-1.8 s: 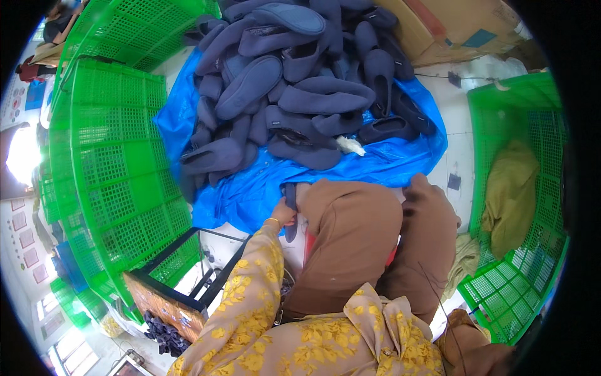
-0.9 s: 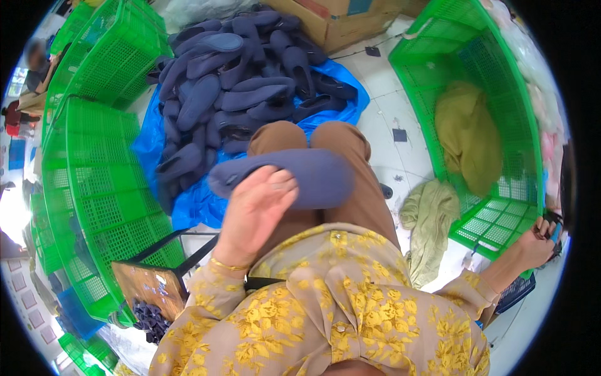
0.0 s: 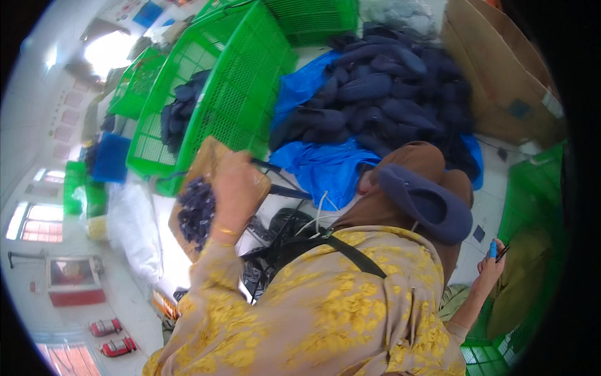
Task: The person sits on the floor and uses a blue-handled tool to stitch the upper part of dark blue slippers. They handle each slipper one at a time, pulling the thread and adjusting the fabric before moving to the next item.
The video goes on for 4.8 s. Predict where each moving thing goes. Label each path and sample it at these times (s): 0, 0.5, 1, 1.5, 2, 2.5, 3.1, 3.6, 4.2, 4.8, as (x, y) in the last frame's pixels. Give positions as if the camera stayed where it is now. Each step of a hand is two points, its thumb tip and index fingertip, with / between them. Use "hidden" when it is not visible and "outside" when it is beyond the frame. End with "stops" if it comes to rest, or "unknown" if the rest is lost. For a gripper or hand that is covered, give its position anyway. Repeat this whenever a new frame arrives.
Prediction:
dark blue fabric bow: hidden hidden (439, 220) (431, 230) (424, 239) (411, 250) (406, 256) (404, 260) stops
black thread snips: (501, 253) (503, 266) (465, 245) (460, 262) (451, 268) (457, 264) (440, 275) (435, 278) (434, 276) (437, 267)
sewing needle with thread: hidden hidden hidden hidden hidden (424, 254) (412, 259) stops
left hand: (256, 171)/(252, 162) (215, 171)/(218, 166) (430, 197)/(436, 190) (429, 213)/(429, 215) (423, 239)/(427, 231) (407, 244)/(414, 241) (404, 250)/(411, 249) (398, 253)/(408, 253) (400, 257)/(407, 256) (406, 260)/(413, 253)
right hand: (493, 247)/(494, 239) (497, 255)/(499, 249) (443, 235)/(445, 227) (437, 252)/(452, 230) (425, 265)/(439, 244) (435, 272)/(438, 253) (425, 293)/(421, 260) (421, 294)/(417, 264) (420, 289)/(417, 267) (417, 280)/(420, 262)

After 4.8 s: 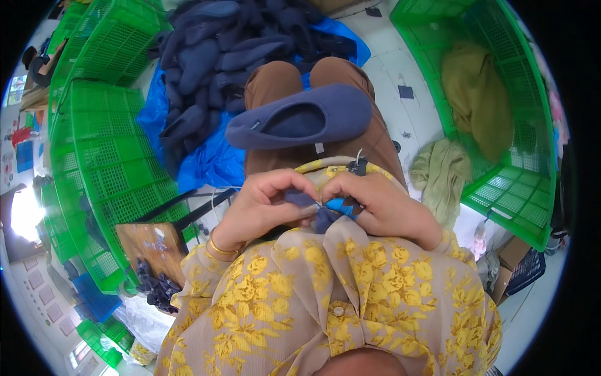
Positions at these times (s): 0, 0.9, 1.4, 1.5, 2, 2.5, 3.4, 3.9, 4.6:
dark blue slipper: (300, 118) (300, 118) (300, 118) (300, 118) (300, 118) (308, 120) (310, 134) (310, 131) (310, 129)
dark blue fabric bow: (314, 208) (323, 169) (301, 152) (303, 148) (344, 150) (336, 121) (340, 133) stops
black thread snips: (357, 183) (375, 162) (539, 156) (551, 190) (421, 165) (375, 130) (373, 138) stops
left hand: (309, 208)/(313, 194) (332, 168)/(328, 163) (299, 151)/(298, 145) (289, 149)/(290, 144) (339, 147)/(341, 152) (324, 127)/(329, 130) (324, 133)/(329, 135) (327, 132)/(328, 133) (320, 132)/(326, 134)
right hand: (347, 211)/(329, 197) (346, 169)/(339, 167) (536, 145)/(533, 131) (559, 181)/(558, 178) (408, 176)/(414, 144) (352, 126)/(348, 125) (354, 137)/(347, 140) stops

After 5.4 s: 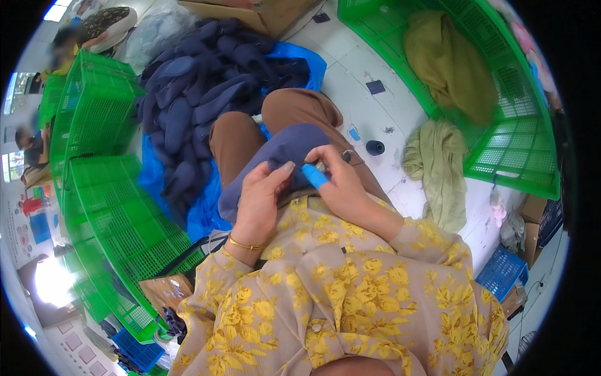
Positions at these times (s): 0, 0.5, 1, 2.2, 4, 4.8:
dark blue slipper: (273, 164) (276, 163) (275, 163) (274, 165) (281, 179) (282, 177)
dark blue fabric bow: (294, 171) (287, 171) (286, 172) (286, 178) (300, 192) (300, 193)
black thread snips: (336, 160) (334, 172) (332, 172) (327, 168) hidden (347, 181)
sewing needle with thread: hidden (295, 171) (294, 172) hidden hidden (308, 192)
left hand: (290, 165)/(290, 166) (284, 169)/(288, 161) (281, 170)/(286, 161) (282, 179)/(286, 159) (299, 192)/(301, 194) (297, 192)/(306, 182)
right hand: (312, 169)/(313, 165) (317, 189)/(304, 172) (318, 191)/(304, 174) (311, 186)/(306, 175) (546, 100)/(544, 97) (339, 207)/(317, 190)

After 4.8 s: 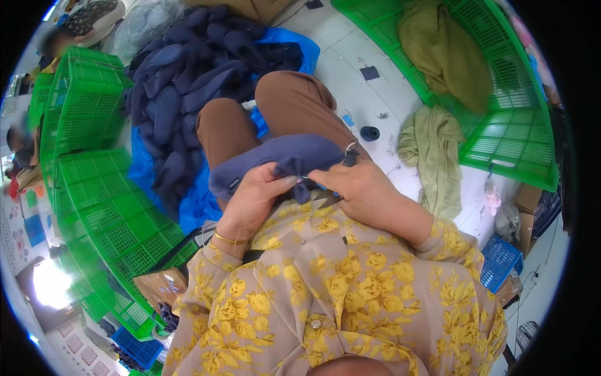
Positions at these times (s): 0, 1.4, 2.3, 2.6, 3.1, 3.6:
dark blue fabric bow: (297, 179) (303, 178) (309, 170) (311, 167) stops
black thread snips: (346, 165) (339, 167) (335, 162) (337, 156) (344, 137) (343, 139)
left hand: (294, 178)/(303, 168) (302, 179)/(296, 179) (297, 168)/(299, 169) (302, 165)/(303, 172) (302, 164)/(303, 167) (299, 165)/(299, 168)
right hand: (337, 193)/(315, 175) (332, 195)/(323, 181) (338, 167)/(317, 159) (341, 164)/(317, 157) (336, 159)/(325, 156) (334, 159)/(323, 157)

